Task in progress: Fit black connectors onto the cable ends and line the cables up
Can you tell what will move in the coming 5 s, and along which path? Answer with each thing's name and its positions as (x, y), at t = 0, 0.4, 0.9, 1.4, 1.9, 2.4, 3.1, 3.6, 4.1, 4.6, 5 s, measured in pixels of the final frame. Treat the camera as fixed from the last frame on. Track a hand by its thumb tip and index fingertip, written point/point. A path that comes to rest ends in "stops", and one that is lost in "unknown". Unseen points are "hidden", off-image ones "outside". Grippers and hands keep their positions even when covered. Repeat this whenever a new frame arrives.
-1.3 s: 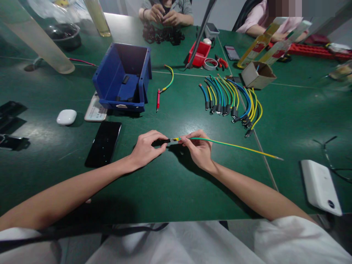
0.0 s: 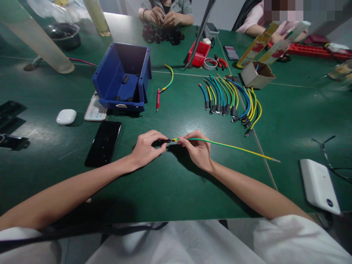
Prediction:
green and yellow cable: (227, 145) (226, 145) (225, 145) (225, 147) (224, 148) (224, 148) (223, 147) (221, 146) (217, 144) (209, 140) (208, 138)
right hand: (181, 140)/(184, 140) (180, 140)/(183, 140) (179, 142)/(183, 141) (178, 144)/(183, 142) (178, 144)/(182, 142) (178, 144)/(181, 143) (177, 145)/(180, 144) (176, 145)/(179, 143) (175, 146)/(179, 144) (179, 140)/(184, 141) (181, 139)/(186, 139)

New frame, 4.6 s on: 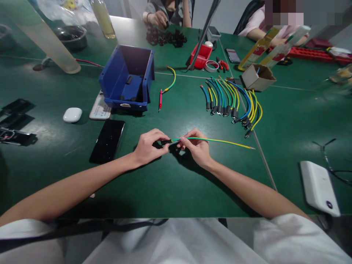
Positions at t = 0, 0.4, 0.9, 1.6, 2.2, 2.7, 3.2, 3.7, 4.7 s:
green and yellow cable: (210, 139) (209, 137) (210, 139) (210, 140) (210, 140) (210, 139) (210, 139) (212, 138) (187, 108)
black connector sleeve: (166, 142) (167, 141) (168, 141) (168, 142) (169, 142) (169, 141) (170, 141) (171, 141) (174, 140)
left hand: (168, 144)/(170, 142) (168, 144)/(170, 138) (168, 144)/(169, 141) (169, 145)/(169, 141) (170, 145)/(170, 141) (170, 145)/(171, 141) (171, 145)/(171, 141) (172, 145)/(173, 140) (173, 150)/(178, 146)
right hand: (181, 139)/(185, 139) (182, 138)/(188, 138) (182, 138)/(187, 139) (180, 139)/(186, 140) (180, 139)/(186, 139) (180, 139)/(186, 139) (180, 139)/(186, 140) (180, 137)/(186, 138) (176, 128)/(176, 125)

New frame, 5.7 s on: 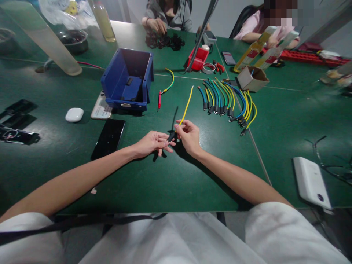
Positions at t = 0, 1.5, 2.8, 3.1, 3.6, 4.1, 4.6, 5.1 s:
green and yellow cable: (187, 107) (192, 107) (191, 107) (190, 105) (193, 102) (184, 101) (186, 93) (222, 96)
black connector sleeve: (172, 136) (171, 136) (171, 137) (170, 136) (169, 138) (170, 137) (173, 136) (205, 128)
left hand: (172, 144)/(175, 141) (172, 139)/(168, 141) (172, 141)/(168, 142) (171, 141)/(167, 142) (171, 141)/(167, 144) (171, 140)/(168, 143) (170, 142)/(172, 138) (170, 147)/(174, 146)
right hand: (175, 125)/(176, 123) (174, 126)/(173, 120) (173, 128)/(173, 122) (172, 129)/(171, 119) (171, 132)/(173, 113) (169, 135)/(173, 113) (173, 129)/(178, 110) (207, 120)/(215, 106)

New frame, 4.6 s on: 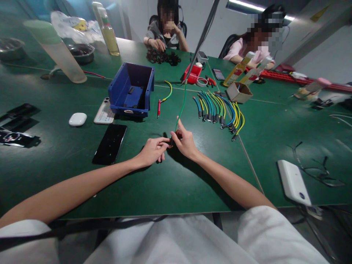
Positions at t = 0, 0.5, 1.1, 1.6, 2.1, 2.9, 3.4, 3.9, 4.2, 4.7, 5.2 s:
green and yellow cable: (184, 103) (215, 107) (239, 102) (251, 106) (250, 115) (246, 119) (245, 118) (246, 117) (249, 119) stops
black connector sleeve: (172, 140) (201, 134) (225, 127) (235, 130) (237, 134) (236, 136) (236, 135) (235, 134) (235, 134) hidden hidden
left hand: (169, 146)/(171, 142) (170, 150)/(173, 149) (167, 153)/(172, 155) (167, 154)/(172, 156) (168, 154)/(172, 157) (167, 154)/(172, 157) (167, 153)/(172, 157) (171, 149)/(172, 152) (160, 123)/(154, 127) (139, 97)/(138, 100) (137, 108)/(138, 103)
right hand: (173, 133)/(177, 116) (202, 126)/(209, 114) (227, 122)/(233, 112) (237, 123)/(240, 118) (243, 128)/(243, 127) (242, 129)/(244, 127) (241, 129)/(242, 128) (240, 128)/(242, 129) (240, 127)/(244, 129) (244, 125)/(246, 124) (232, 123)/(232, 123)

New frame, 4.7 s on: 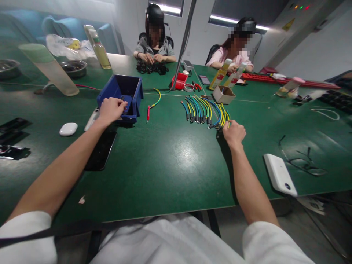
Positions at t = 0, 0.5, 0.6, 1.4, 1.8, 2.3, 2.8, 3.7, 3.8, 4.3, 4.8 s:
green and yellow cable: (159, 98) (159, 98) (159, 98) (159, 98) (159, 98) (159, 98) (159, 96) (162, 97) (163, 98) (173, 100) (185, 112)
left hand: (127, 104)/(126, 107) (127, 115)/(128, 111) (127, 114)/(129, 112) (128, 111)/(129, 109) (129, 110)/(130, 110) stops
right hand: (227, 123)/(230, 122) (216, 123)/(217, 123) (214, 124)/(215, 123) (203, 124)/(203, 124) (179, 117)/(178, 119) (158, 104)/(159, 107) (152, 102)/(154, 106) (157, 108)/(158, 113) (158, 109)/(160, 114) (164, 113)/(166, 117) (171, 126)/(173, 129)

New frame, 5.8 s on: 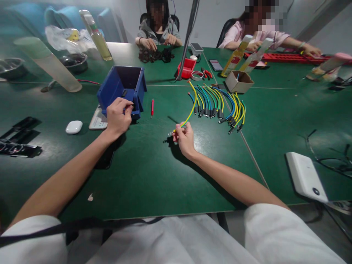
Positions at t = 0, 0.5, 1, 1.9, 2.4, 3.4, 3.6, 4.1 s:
green and yellow cable: (195, 103) (196, 104) (198, 106) (198, 105) (200, 105) (200, 110) stops
black connector sleeve: (131, 106) (156, 129) (159, 133) (159, 137) stops
left hand: (132, 107)/(134, 107) (155, 130)/(158, 130) (158, 136)/(161, 133) (160, 140)/(161, 138) stops
right hand: (177, 124)/(179, 127) (178, 124)/(180, 127) (178, 124)/(181, 128) (175, 128)/(179, 130) (174, 130)/(178, 131) (171, 131)/(176, 131) stops

